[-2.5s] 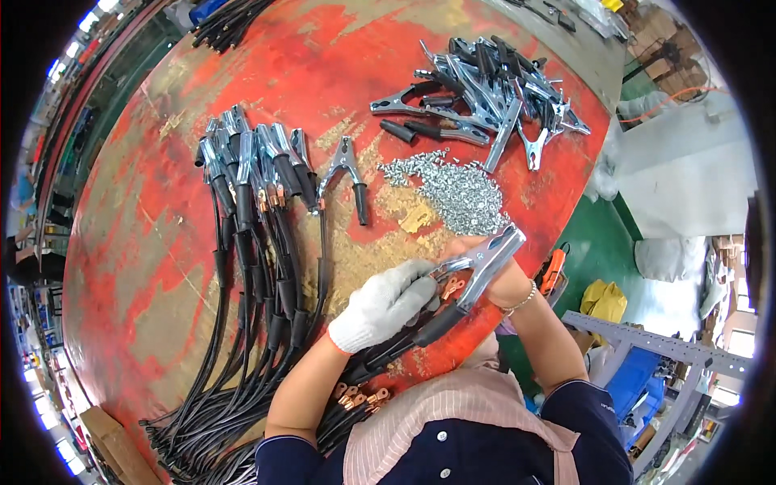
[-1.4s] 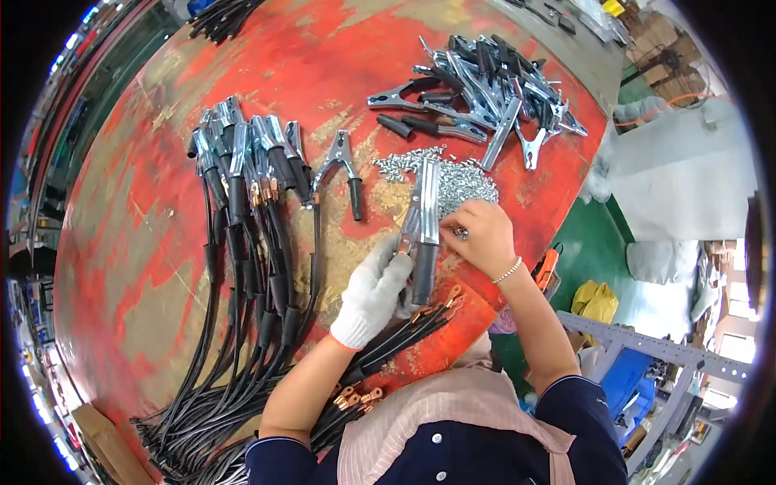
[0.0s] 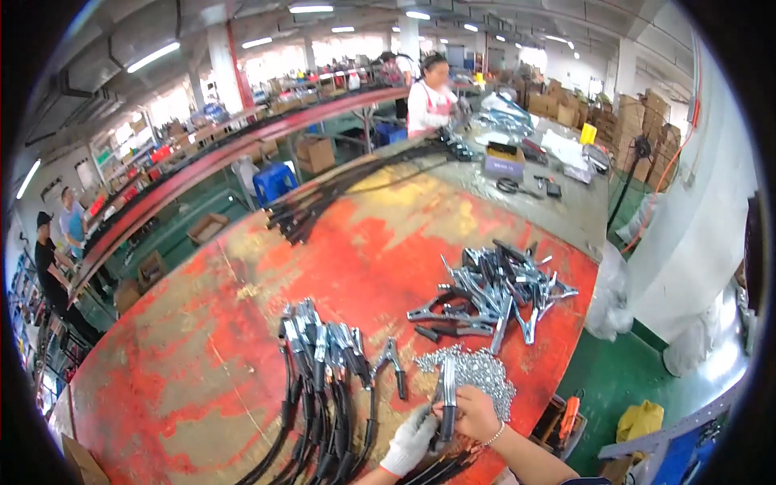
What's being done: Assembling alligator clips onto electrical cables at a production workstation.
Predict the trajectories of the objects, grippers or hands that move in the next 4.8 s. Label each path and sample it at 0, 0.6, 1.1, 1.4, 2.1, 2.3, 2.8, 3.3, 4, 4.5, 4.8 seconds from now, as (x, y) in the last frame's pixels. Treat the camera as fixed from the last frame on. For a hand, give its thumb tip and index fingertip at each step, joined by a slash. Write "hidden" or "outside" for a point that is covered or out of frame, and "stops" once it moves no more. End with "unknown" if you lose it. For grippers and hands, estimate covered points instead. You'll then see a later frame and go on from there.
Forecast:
silver alligator clamp with black grip: (449, 390) (450, 391) (446, 391) (446, 391) (447, 391) (444, 390) (457, 393) (452, 391) (395, 362) stops
silver alligator clamp with black grip: (502, 323) (502, 323) (502, 323) (502, 323) (502, 323) (502, 323) (502, 323) (502, 323) (505, 313) (542, 311) (512, 388)
black cable with copper lug: hidden hidden hidden hidden hidden hidden (397, 469) (393, 461) (386, 435) (409, 419) (409, 419)
left hand: (433, 418)/(436, 408) (436, 417)/(440, 409) (435, 416)/(438, 408) (434, 415)/(438, 408) (433, 417)/(437, 408) (430, 416)/(434, 405) (433, 419)/(434, 405) (433, 418)/(434, 405) (389, 395)/(374, 385) (422, 447)/(416, 440) (447, 456)/(441, 450)
right hand: (438, 415)/(441, 407) (437, 414)/(441, 407) (437, 412)/(441, 406) (436, 414)/(441, 405) (435, 413)/(440, 406) (434, 410)/(438, 404) (438, 413)/(442, 405) (449, 416)/(443, 407) (505, 349)/(495, 342) (555, 305)/(553, 296) (540, 367)/(527, 371)

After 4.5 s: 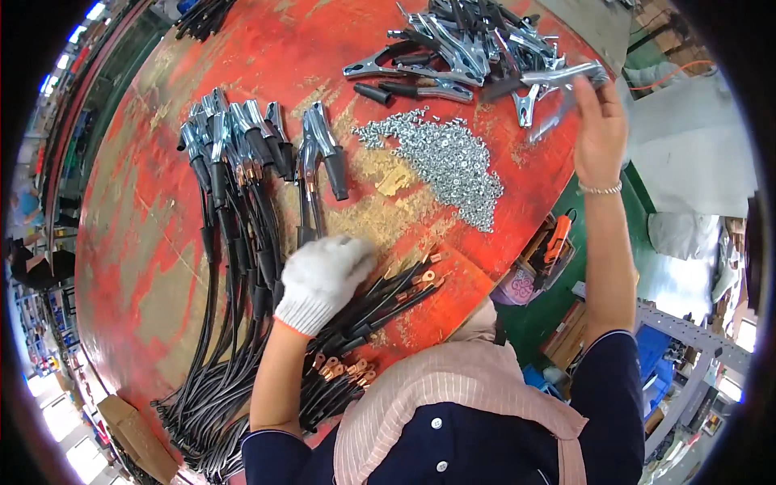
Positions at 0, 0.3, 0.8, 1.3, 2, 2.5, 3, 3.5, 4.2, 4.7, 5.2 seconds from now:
silver alligator clamp with black grip: (553, 82) (498, 185) (518, 199) (471, 220) (463, 234) (460, 227) (460, 221) (451, 207) (469, 230) (481, 251) (379, 174)
black cable with copper lug: (349, 314) (349, 331) (328, 296) (332, 323) (333, 321) (334, 326) (339, 327) (342, 322) (338, 328) (346, 339) (335, 315)
left hand: (370, 263)/(363, 253) (405, 278)/(399, 266) (396, 233)/(396, 239) (407, 243)/(404, 253) (410, 246)/(416, 250) (405, 242)/(413, 230) (409, 241)/(417, 231) (403, 230)/(411, 222) (406, 242)/(414, 234) (415, 252)/(417, 223) (371, 206)/(385, 195)
right hand: (578, 79)/(573, 66) (541, 165)/(523, 164) (547, 165)/(530, 159) (511, 194)/(482, 170) (492, 216)/(471, 185) (490, 204)/(471, 179) (491, 190)/(456, 167) (388, 151)/(392, 141) (441, 219)/(437, 207) (453, 233)/(436, 236) (438, 204)/(438, 196)

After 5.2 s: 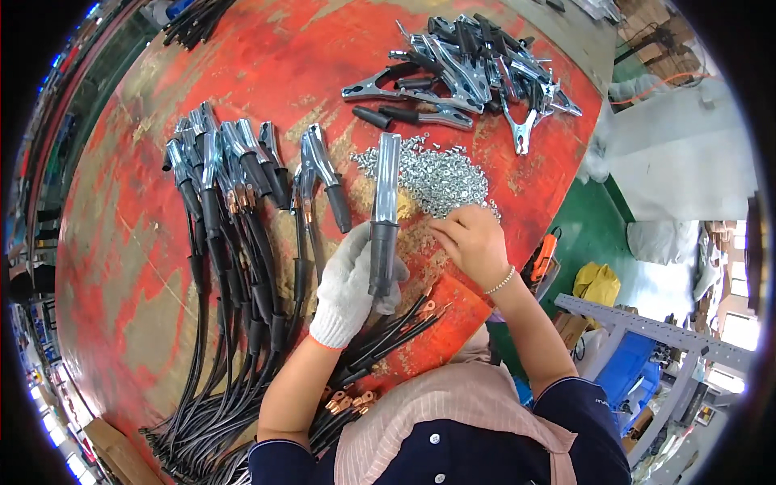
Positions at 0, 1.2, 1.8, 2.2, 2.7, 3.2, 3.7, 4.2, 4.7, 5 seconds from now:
silver alligator clamp with black grip: (386, 209) (423, 215) (413, 208) (409, 201) stops
left hand: (377, 242)/(387, 227) (394, 258)/(398, 232) (391, 254)/(394, 229) (391, 243)/(398, 230) (387, 243)/(395, 228) stops
right hand: (437, 234)/(438, 227) (405, 241)/(405, 232) (397, 243)/(407, 232) (395, 240)/(405, 226) (395, 241)/(404, 222) (396, 241)/(400, 222) (394, 239)/(398, 224) (392, 239)/(398, 223) (391, 241)/(406, 227) (391, 240)/(403, 229)

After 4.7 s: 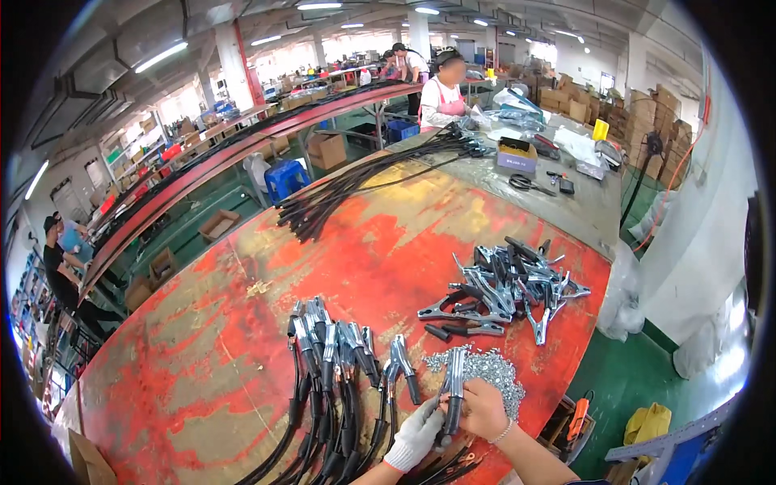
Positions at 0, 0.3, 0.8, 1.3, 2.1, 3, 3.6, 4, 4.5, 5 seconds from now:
silver alligator clamp with black grip: (455, 384) (454, 385) (453, 384) (457, 385) (460, 386) (393, 356) stops
silver alligator clamp with black grip: (540, 326) (540, 326) (540, 326) (540, 326) (540, 326) (536, 321) (543, 369) (529, 379) (542, 359) (515, 405)
black cable with copper lug: hidden hidden hidden hidden (403, 474) (383, 461) (391, 425) stops
black cable with copper lug: hidden hidden hidden hidden hidden hidden (378, 481) (401, 465) (400, 472) outside
left hand: (441, 411)/(447, 403) (440, 411)/(445, 403) (439, 413)/(443, 402) (441, 414)/(444, 403) (440, 416)/(442, 401) (392, 396)/(376, 388) (415, 430)/(407, 423) (439, 422)/(435, 418) (446, 424)/(442, 421) (451, 434)/(447, 433)
right hand: (445, 409)/(456, 400) (445, 409)/(453, 401) (453, 412)/(455, 406) (457, 412)/(461, 406) (461, 416)/(469, 412) (532, 332)/(540, 318) (544, 385)/(535, 377) (543, 383)/(527, 372) (547, 380)/(548, 364) (536, 392)/(523, 383)

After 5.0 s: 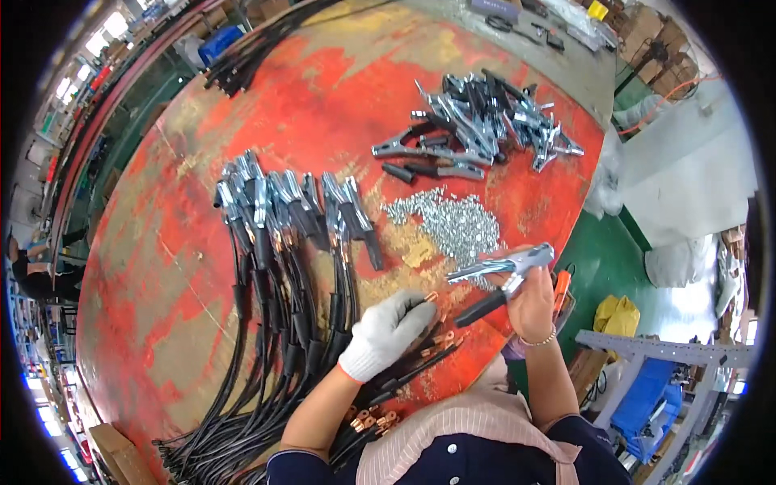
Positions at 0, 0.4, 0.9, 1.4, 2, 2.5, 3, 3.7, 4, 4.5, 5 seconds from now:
silver alligator clamp with black grip: (506, 276) (491, 294) (489, 294) (485, 291) (455, 272) (451, 264) (451, 266) (482, 284) (413, 250) (439, 259) (452, 261)
black cable with copper lug: (366, 384) (369, 386) (369, 387) (373, 384) (384, 367) hidden hidden (385, 378) (378, 374) (377, 379) (379, 382)
left hand: (426, 311)/(422, 306) (432, 313)/(428, 312) (430, 312)/(426, 310) (437, 306)/(435, 292) (429, 300)/(430, 286) (421, 290)/(425, 278) (423, 290)/(425, 276) (438, 303)/(438, 270) (413, 288)/(420, 279) (415, 291)/(416, 274) (426, 295)/(422, 274)
right hand: (532, 262)/(515, 247) (499, 286)/(492, 262) (503, 290)/(489, 265) (499, 281)/(481, 263) (461, 200)/(470, 199) (444, 268)/(435, 262) (443, 270)/(434, 271) (462, 278)/(454, 269) (470, 269)/(470, 260) (454, 271)/(457, 261) (435, 284)/(435, 273)

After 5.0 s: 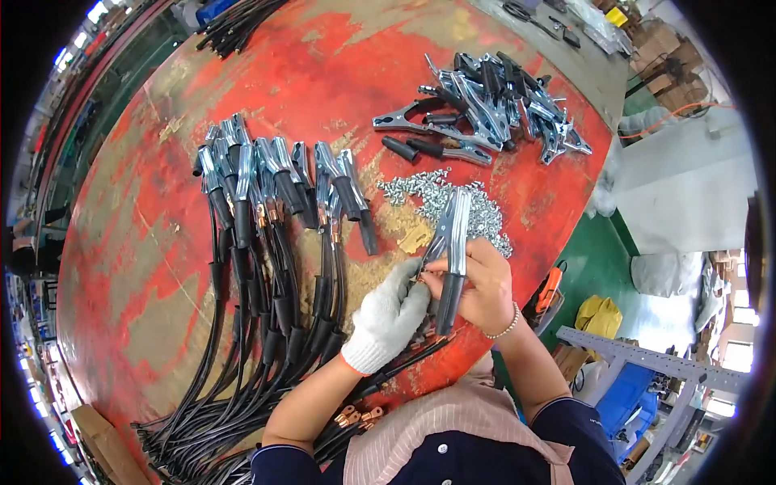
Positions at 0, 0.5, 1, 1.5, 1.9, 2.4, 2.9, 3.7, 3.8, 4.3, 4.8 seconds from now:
silver alligator clamp with black grip: (453, 252) (442, 244) (443, 238) (447, 242) (442, 242) (448, 245) (447, 245) (438, 254) (441, 258) (289, 171) (310, 176)
black cable with copper lug: (366, 378) hidden hidden hidden hidden (370, 366) (361, 376) (356, 380) (356, 382) (305, 339) (304, 308)
left hand: (422, 287)/(418, 263) (415, 279)/(414, 258) (414, 278)/(411, 254) (417, 282)/(413, 258) (413, 279)/(410, 257) (415, 278)/(414, 255) (411, 282)/(406, 255) (404, 286)/(402, 261) (402, 286)/(400, 257) (326, 240)/(303, 213) (387, 346)/(383, 337)
right hand: (432, 276)/(434, 264) (426, 271)/(434, 261) (425, 273)/(439, 260) (424, 272)/(436, 263) (423, 271)/(430, 259) (424, 276)/(430, 266) (443, 286)/(434, 264) (423, 289)/(434, 278) (436, 285)/(445, 275) (569, 160)/(572, 143) (598, 145)/(598, 136)

